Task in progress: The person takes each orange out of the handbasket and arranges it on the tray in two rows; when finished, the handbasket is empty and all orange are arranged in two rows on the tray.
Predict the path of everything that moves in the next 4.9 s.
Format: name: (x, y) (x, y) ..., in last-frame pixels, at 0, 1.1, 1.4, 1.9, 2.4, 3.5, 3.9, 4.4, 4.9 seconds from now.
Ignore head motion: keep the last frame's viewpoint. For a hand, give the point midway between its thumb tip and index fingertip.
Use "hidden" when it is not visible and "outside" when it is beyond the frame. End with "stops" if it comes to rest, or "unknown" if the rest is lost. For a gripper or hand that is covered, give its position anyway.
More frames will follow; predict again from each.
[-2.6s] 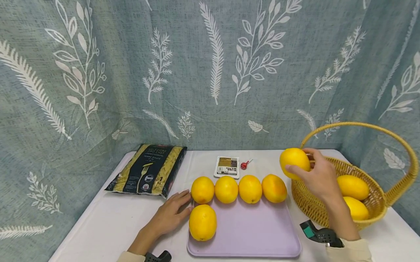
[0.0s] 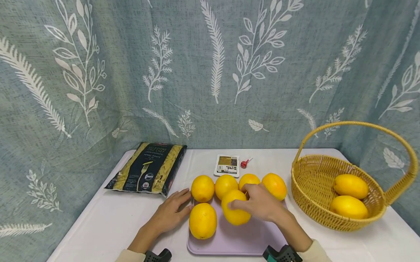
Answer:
orange: (236, 207) (229, 217) (230, 215) (228, 218) (227, 217) (229, 216) stops
right hand: (227, 201) (217, 207) (218, 207) (217, 213) (217, 213) (218, 206) (224, 202) (233, 184) (247, 177)

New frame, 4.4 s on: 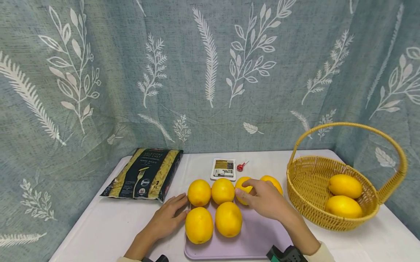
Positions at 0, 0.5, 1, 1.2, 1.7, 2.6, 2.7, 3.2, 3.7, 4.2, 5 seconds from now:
orange: (345, 186) (345, 186) (345, 186) (345, 186) (345, 186) (345, 186) (345, 186) (345, 186) (343, 185) (342, 185) (337, 186)
right hand: (229, 187) (242, 180) (259, 170) (265, 167) (282, 163) (313, 162) (314, 163) (321, 166) (323, 171) (327, 173) (320, 177)

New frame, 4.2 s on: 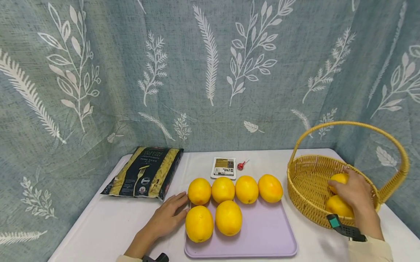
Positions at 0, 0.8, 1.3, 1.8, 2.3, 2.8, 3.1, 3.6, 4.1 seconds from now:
orange: (343, 184) (337, 185) (337, 185) (340, 182) (342, 175) (343, 166) (339, 163) (331, 161) (322, 163)
right hand: (327, 173) (321, 177) (321, 179) (325, 175) (331, 168) (330, 161) (327, 158) (317, 153) (309, 154)

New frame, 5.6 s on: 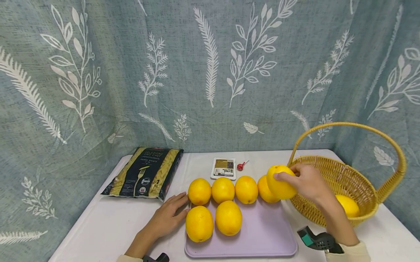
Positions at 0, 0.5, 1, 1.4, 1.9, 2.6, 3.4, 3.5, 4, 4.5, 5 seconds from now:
orange: (282, 182) (270, 197) (260, 213) (257, 221) (253, 220) (253, 217) stops
right hand: (270, 176) (257, 190) (247, 205) (243, 210) (240, 209) (246, 206) (256, 193) (260, 190) (281, 182) (300, 176) (312, 183)

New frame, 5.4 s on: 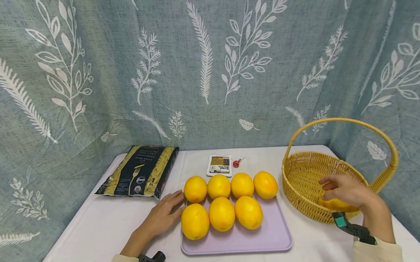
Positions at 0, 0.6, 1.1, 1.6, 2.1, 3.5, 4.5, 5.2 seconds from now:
orange: (335, 202) (332, 200) (330, 196) (329, 196) (327, 194) (321, 179) (305, 182) (284, 195)
right hand: (308, 187) (309, 194) (307, 188) (306, 191) (305, 186) (297, 168) (281, 169) (260, 182)

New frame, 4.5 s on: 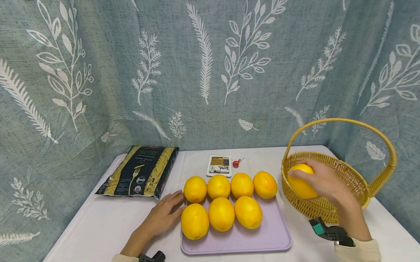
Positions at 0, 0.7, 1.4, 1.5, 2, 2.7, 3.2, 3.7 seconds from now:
orange: (304, 181) (284, 194) (275, 207) (275, 207) (274, 210) stops
right hand: (280, 168) (260, 182) (255, 192) (256, 192) (257, 197) (260, 201) (266, 201) (268, 197)

